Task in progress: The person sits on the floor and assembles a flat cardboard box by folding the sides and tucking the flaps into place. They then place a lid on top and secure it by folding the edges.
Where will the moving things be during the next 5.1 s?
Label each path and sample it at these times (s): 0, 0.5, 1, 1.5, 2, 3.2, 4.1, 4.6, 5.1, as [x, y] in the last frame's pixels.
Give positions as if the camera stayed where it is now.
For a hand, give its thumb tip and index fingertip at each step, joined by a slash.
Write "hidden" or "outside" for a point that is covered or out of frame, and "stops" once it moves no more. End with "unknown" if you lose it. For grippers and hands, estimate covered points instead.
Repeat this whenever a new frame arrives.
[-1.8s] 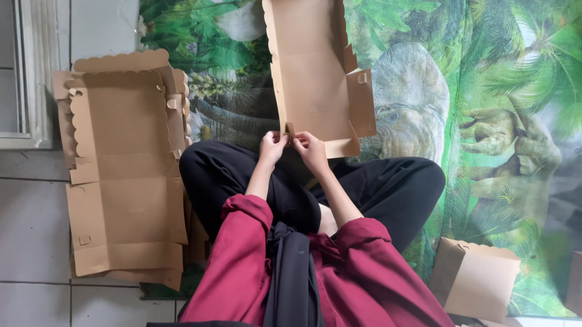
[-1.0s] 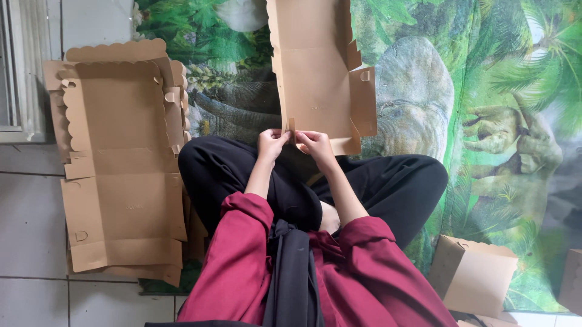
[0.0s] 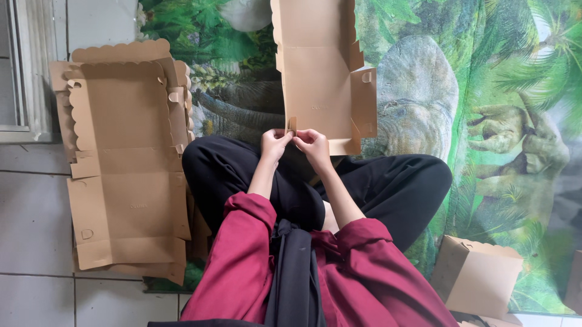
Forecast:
brown cardboard box with scalloped lid: [318, 67] [318, 69] [319, 68] [321, 86] stops
left hand: [295, 131]/[289, 130] [294, 132]/[286, 132] [293, 134]/[286, 134] [313, 155]/[307, 154] [312, 156]/[305, 155] stops
right hand: [291, 139]/[295, 131] [295, 138]/[298, 131] [298, 139]/[300, 134] [320, 157]/[321, 151] [315, 160]/[315, 153] [309, 158]/[310, 151] [313, 153]/[317, 150] stops

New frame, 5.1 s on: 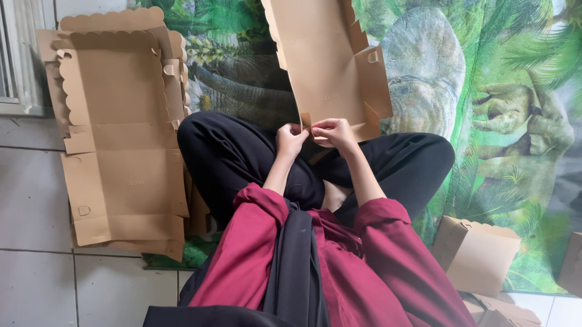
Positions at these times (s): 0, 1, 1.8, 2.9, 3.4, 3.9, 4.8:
brown cardboard box with scalloped lid: [324, 60] [323, 56] [324, 52] [323, 45] [325, 50] stops
left hand: [308, 129]/[302, 128] [306, 127]/[299, 126] [287, 117]/[283, 114] [284, 117]/[280, 115] [282, 120]/[280, 113] [345, 131]/[342, 131] [340, 124]/[337, 125]
right hand: [312, 131]/[313, 126] [309, 129]/[311, 126] [296, 119]/[297, 118] [294, 119]/[292, 111] [368, 122]/[374, 111] [361, 123]/[363, 117] [340, 130]/[349, 122]

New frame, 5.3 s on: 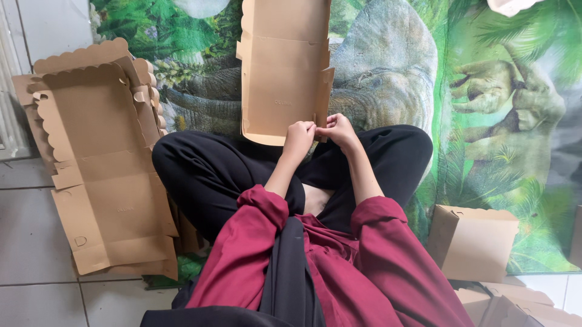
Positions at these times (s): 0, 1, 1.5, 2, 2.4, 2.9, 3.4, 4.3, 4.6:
left hand: [314, 126]/[316, 125] [310, 132]/[310, 128] [310, 130]/[306, 127] [323, 135]/[323, 132] [319, 133]/[319, 131] [311, 124]/[307, 118] [256, 135]/[254, 130] [260, 144]/[260, 138] [263, 146]/[259, 133]
right hand: [313, 131]/[323, 123] [311, 130]/[325, 124] [312, 130]/[325, 125] [323, 132]/[330, 133] [325, 131]/[335, 125] [326, 133]/[332, 134] [324, 135]/[330, 139] [246, 63]/[249, 59] [265, 70]/[272, 58]

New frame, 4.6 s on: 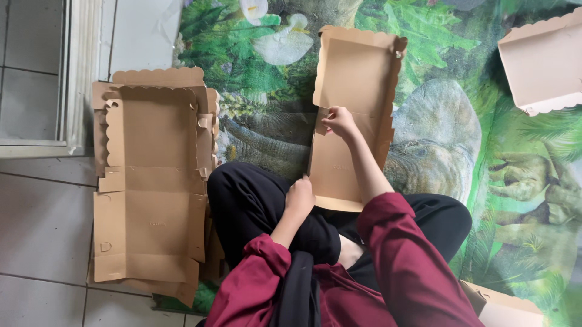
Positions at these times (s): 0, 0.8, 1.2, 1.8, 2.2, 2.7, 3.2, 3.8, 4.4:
brown cardboard box with scalloped lid: [353, 121] [354, 149] [354, 146] [352, 144] [349, 144] [351, 151] [349, 149] stops
left hand: [306, 191]/[304, 178] [309, 142]/[307, 137] [314, 142]/[308, 140] [309, 144]/[308, 142] [310, 147]/[306, 145] [312, 147]/[308, 147] [310, 148]/[305, 147] stops
right hand: [322, 122]/[328, 112] [313, 148]/[318, 141] [313, 149]/[316, 149] [315, 143]/[318, 140] [314, 145]/[313, 144] [313, 149]/[317, 152] [309, 152]/[313, 150] stops

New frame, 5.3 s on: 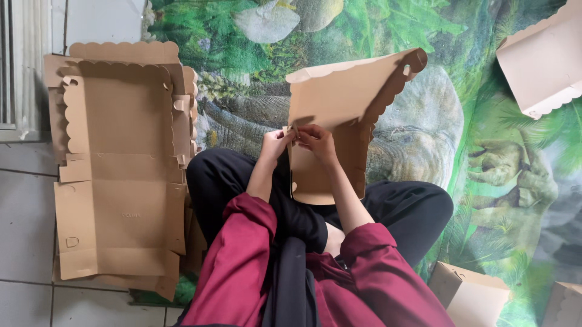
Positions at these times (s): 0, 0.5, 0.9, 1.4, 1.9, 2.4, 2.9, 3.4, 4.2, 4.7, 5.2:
brown cardboard box with scalloped lid: [337, 128] [339, 133] [340, 127] [352, 125] [343, 120] [341, 121] [340, 128] [339, 132] [336, 132] stops
left hand: [296, 133]/[295, 133] [300, 136]/[295, 134] [299, 131]/[295, 130] [312, 119]/[306, 118] [297, 120]/[296, 126] [299, 127]/[294, 132] [294, 121]/[292, 127] [297, 132]/[292, 133] [292, 132]/[285, 131] [294, 135]/[285, 129] [289, 129]/[288, 131]
right hand: [299, 133]/[298, 128] [299, 136]/[300, 133] [301, 133]/[300, 128] [314, 118]/[314, 115] [306, 122]/[305, 118] [303, 131]/[303, 125] [298, 134]/[299, 133] [300, 133]/[302, 130] [299, 136]/[301, 135] [300, 132]/[298, 134] [303, 147]/[303, 147]

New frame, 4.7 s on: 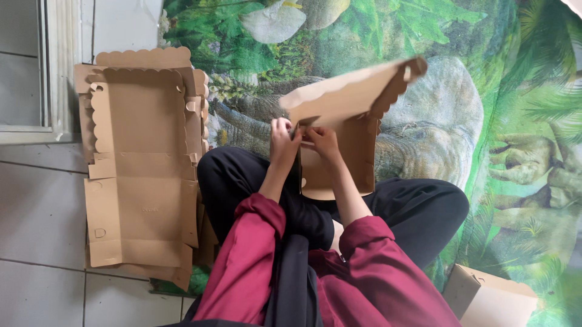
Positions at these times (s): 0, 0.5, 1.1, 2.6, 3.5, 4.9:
brown cardboard box with scalloped lid: [342, 128] [339, 127] [337, 123] [328, 129] [335, 111] [327, 132]
left hand: [299, 133]/[289, 127] [295, 127]/[294, 128] [300, 136]/[287, 130] [362, 136]/[357, 130] [373, 161]/[378, 143] [353, 138]/[353, 136]
right hand: [304, 129]/[303, 131] [307, 144]/[308, 144] [377, 143]/[380, 125] [373, 138]/[373, 132] [376, 107]/[376, 107] [365, 136]/[368, 128]

